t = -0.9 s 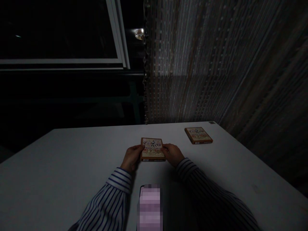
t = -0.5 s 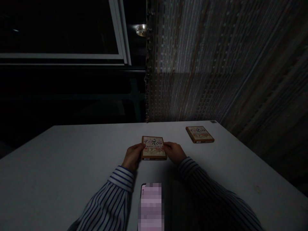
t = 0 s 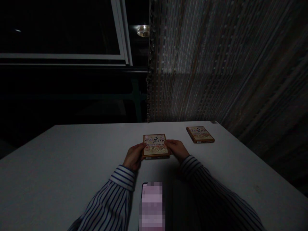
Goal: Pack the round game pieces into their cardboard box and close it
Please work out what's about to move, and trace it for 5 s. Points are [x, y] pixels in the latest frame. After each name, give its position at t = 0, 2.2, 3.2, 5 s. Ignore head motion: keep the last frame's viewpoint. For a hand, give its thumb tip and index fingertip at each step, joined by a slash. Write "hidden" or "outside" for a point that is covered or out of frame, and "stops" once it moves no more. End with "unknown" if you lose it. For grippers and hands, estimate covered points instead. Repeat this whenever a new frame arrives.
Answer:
flat square cardboard game box: [156, 146] [169, 150] [185, 150] [212, 157]
right hand: [164, 142]/[162, 142] [181, 147]/[179, 146] [197, 148]/[196, 146] [227, 157]/[221, 157]

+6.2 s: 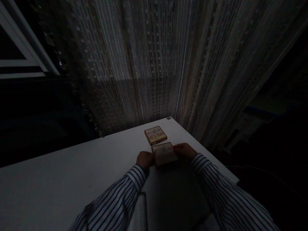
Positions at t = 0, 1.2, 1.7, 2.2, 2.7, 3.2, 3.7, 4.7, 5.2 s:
right hand: [172, 151]/[171, 151] [170, 155]/[168, 147] [172, 162]/[170, 150] [173, 166]/[169, 153] [173, 165]/[169, 153] [173, 163]/[169, 151] [173, 161]/[170, 150] stops

